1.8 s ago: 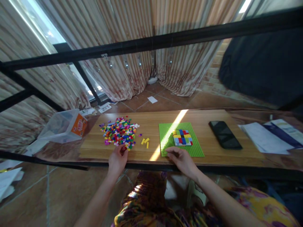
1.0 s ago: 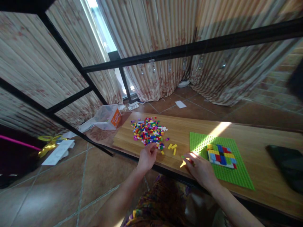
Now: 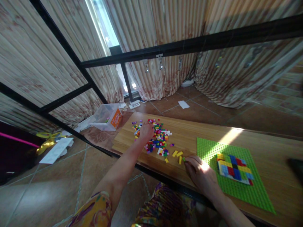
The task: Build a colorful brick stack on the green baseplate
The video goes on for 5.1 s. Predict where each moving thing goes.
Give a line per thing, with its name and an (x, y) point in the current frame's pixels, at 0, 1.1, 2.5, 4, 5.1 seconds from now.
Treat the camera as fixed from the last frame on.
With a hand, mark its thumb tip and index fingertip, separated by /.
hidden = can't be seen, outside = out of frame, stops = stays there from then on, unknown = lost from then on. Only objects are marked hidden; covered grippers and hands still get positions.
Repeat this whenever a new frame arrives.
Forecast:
green baseplate with colorful brick stack: (231, 170) (231, 170) (231, 170) (235, 165) (230, 164)
left hand: (153, 129)/(155, 128) (206, 173)/(208, 166) (187, 167)/(190, 166) (200, 178)/(208, 173) (172, 152)/(174, 151)
right hand: (187, 164)/(184, 161) (239, 180)/(231, 178) (248, 174)/(251, 172) (243, 175)/(244, 166) (245, 177)/(241, 164)

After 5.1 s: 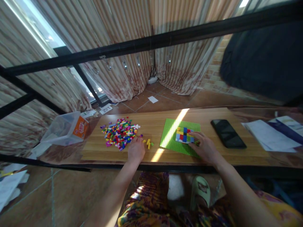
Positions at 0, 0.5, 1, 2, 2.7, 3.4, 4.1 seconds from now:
long yellow brick: (149, 146) (149, 146) (149, 146) hidden (150, 145) (183, 148) (190, 140)
left hand: (142, 143)/(144, 142) (174, 141)/(176, 141) (180, 139)/(181, 140) (165, 145)/(166, 139) (148, 148)/(148, 143) (177, 150)/(180, 142) (181, 150)/(185, 138)
right hand: (191, 142)/(187, 134) (192, 142)/(188, 134) (188, 139)/(187, 132) (187, 137)/(190, 133) (190, 137)/(189, 133) (188, 149)/(185, 150) (194, 140)/(192, 142)

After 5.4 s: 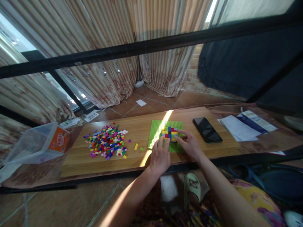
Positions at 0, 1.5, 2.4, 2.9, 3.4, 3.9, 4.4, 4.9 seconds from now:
green baseplate with colorful brick stack: (167, 136) (167, 138) (169, 142) stops
small lime green brick: (142, 149) (142, 149) (142, 149) (142, 149) (145, 150) (148, 152) (152, 154) (150, 152)
left hand: (168, 153)/(170, 140) (169, 142)/(169, 122) (131, 154)/(131, 144) (137, 150)/(138, 144) (136, 149)/(138, 144) (138, 149)/(140, 143) (123, 149)/(125, 144) (122, 145)/(123, 143)
right hand: (176, 137)/(176, 133) (179, 134)/(176, 134) (169, 140)/(166, 139) (147, 155)/(144, 154) (141, 150)/(141, 151) (145, 152)/(145, 154) (146, 152)/(142, 152) (151, 153)/(147, 153)

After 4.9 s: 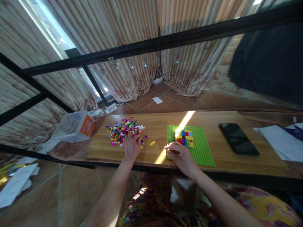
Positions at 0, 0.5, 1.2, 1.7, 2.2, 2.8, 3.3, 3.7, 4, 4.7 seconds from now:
small lime green brick: (168, 150) (181, 140) (202, 133) (197, 135) (196, 137) (191, 139) hidden hidden hidden hidden
left hand: (139, 139)/(140, 137) (139, 140)/(140, 137) (140, 138)/(140, 137) (143, 137)/(144, 137) (170, 141)/(172, 141) (174, 142)/(175, 140) (175, 140)/(175, 141) (175, 139)/(176, 140) (176, 137)/(177, 139) (178, 138)/(179, 142)
right hand: (169, 151)/(164, 150) (183, 143)/(180, 140) (202, 135)/(200, 134) (200, 137)/(196, 136) (198, 139)/(195, 138) (193, 140)/(191, 141) stops

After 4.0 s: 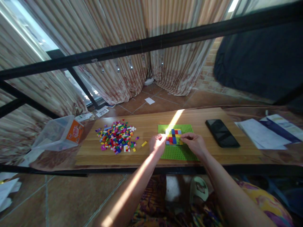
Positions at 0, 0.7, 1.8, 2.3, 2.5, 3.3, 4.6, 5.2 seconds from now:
left hand: (167, 136)/(168, 138) (168, 137)/(169, 141) (160, 135)/(161, 137) (130, 151)/(133, 149) (127, 153)/(128, 149) (130, 154)/(131, 149) (166, 140)/(170, 140) (167, 140)/(166, 133)
right hand: (181, 138)/(181, 138) (180, 138)/(181, 138) (186, 136)/(185, 136) (188, 138)/(186, 137) (186, 138)/(184, 138) (184, 139)/(183, 138) (187, 137)/(184, 137) (184, 137)/(181, 138)

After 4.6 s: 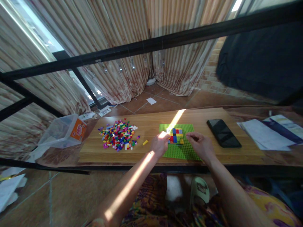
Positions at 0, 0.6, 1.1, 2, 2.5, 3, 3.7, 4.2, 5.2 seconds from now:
left hand: (167, 139)/(171, 140) (168, 139)/(167, 132) (169, 136)/(166, 133) (138, 145)/(139, 141) (122, 144)/(123, 140) (124, 140)/(125, 141) (172, 152)/(171, 153) (178, 148)/(177, 151) (163, 147)/(164, 144)
right hand: (187, 136)/(185, 137) (184, 137)/(182, 137) (183, 137)/(180, 137) (184, 139)/(184, 140) (182, 140)/(181, 140) (183, 138)/(181, 139) (172, 151)/(169, 151) (180, 149)/(176, 149) (182, 138)/(183, 138)

